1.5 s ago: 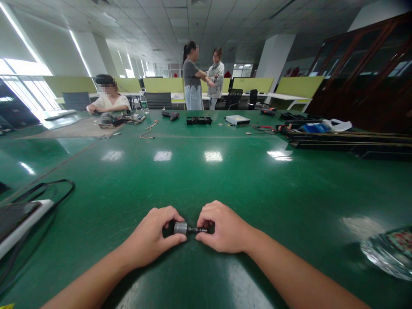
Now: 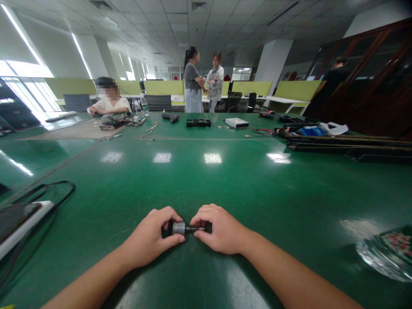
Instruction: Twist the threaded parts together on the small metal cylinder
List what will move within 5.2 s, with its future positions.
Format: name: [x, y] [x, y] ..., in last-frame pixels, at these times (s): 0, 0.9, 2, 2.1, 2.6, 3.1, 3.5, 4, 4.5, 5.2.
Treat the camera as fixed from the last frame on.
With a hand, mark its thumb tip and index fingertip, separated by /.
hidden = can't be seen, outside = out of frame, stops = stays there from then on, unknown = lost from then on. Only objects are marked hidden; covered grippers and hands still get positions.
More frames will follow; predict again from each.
black coil spring: [196, 229] [196, 230] [209, 229] [214, 225] [207, 228] [194, 229] [194, 231] [195, 230] [196, 230] [205, 230]
right hand: [197, 236]/[192, 231] [191, 238]/[188, 233] [204, 236]/[206, 233] [209, 232]/[210, 230] [204, 235]/[205, 232] [197, 235]/[190, 227] [196, 237]/[191, 232] [192, 240]/[187, 232] [192, 240]/[190, 233] [204, 237]/[204, 232]

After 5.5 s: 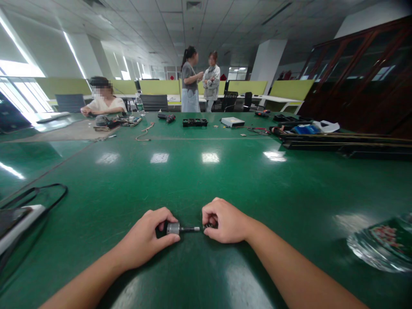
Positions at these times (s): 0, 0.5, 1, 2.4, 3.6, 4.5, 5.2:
black coil spring: [210, 226] [206, 227] [205, 227] [190, 229] [192, 232] [209, 225] [189, 230]
right hand: [208, 230]/[207, 228] [202, 233]/[202, 231] [201, 233]/[201, 230] [188, 240]/[184, 230] [190, 239]/[189, 235] [205, 231]/[207, 230] [194, 235]/[188, 229]

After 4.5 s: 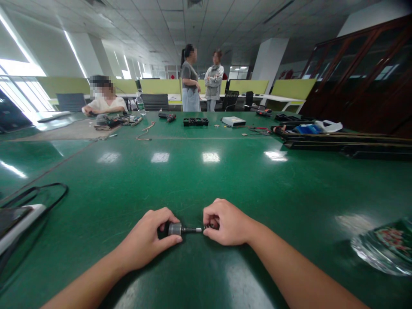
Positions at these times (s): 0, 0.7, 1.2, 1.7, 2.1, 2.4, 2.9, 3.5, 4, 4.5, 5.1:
black coil spring: [210, 226] [191, 231] [191, 231] [192, 232] [193, 232] [192, 232] [197, 231] [204, 227] [190, 228] stops
right hand: [207, 232]/[208, 230] [195, 235]/[189, 229] [191, 240]/[187, 233] [189, 240]/[187, 235] [191, 240]/[188, 234] [191, 241]/[189, 234] [196, 239]/[197, 233] [202, 232]/[200, 230] [198, 234]/[188, 225] [195, 232]/[187, 227] [190, 233]/[186, 229]

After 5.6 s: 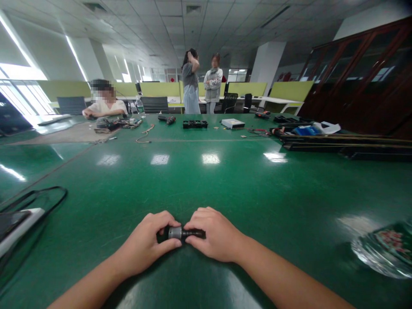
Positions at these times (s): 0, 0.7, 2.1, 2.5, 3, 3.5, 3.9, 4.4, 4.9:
black coil spring: [192, 233] [192, 233] [189, 230] [190, 231] [191, 232] [192, 234] [210, 224] [206, 228] [189, 233]
right hand: [186, 242]/[184, 235] [190, 242]/[187, 236] [192, 235]/[185, 229] [189, 237]/[185, 233] [188, 238]/[184, 234] [190, 241]/[187, 235] [207, 230]/[208, 228] [203, 233]/[205, 230] [196, 240]/[186, 231]

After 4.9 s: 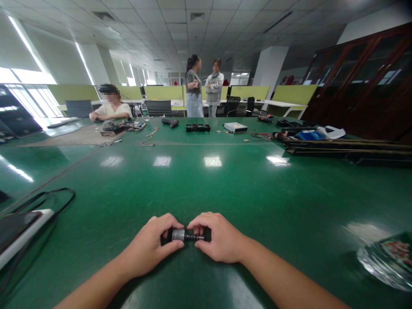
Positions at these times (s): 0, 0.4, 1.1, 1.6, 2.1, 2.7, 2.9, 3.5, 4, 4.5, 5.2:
black coil spring: [193, 237] [193, 236] [194, 236] [194, 235] [195, 235] [211, 226] [208, 229] [192, 235] stops
right hand: [199, 244]/[190, 234] [190, 241]/[186, 236] [190, 242]/[187, 237] [192, 242]/[189, 238] [193, 243]/[193, 238] [209, 230]/[210, 228] [205, 234]/[205, 232] [200, 240]/[187, 226] [197, 240]/[188, 230] [193, 246]/[189, 238] [192, 245]/[188, 238]

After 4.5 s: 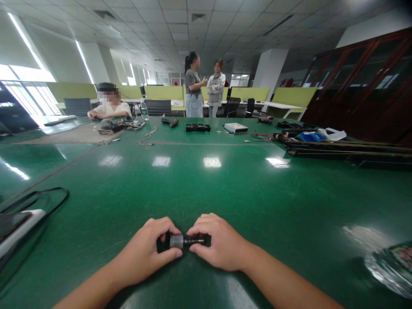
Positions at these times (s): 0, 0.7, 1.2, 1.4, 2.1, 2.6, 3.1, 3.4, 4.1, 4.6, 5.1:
black coil spring: [192, 241] [193, 241] [201, 241] [211, 236] [191, 241] [192, 240] [193, 240] [194, 241] [209, 235] [203, 236] [191, 240]
right hand: [192, 251]/[187, 242] [190, 249]/[186, 242] [200, 247]/[200, 242] [209, 242]/[210, 239] [197, 248]/[188, 238] [194, 248]/[188, 242] [193, 247]/[188, 242] [194, 251]/[192, 244] [208, 239]/[208, 238] [203, 244]/[201, 239] [202, 246]/[192, 237]

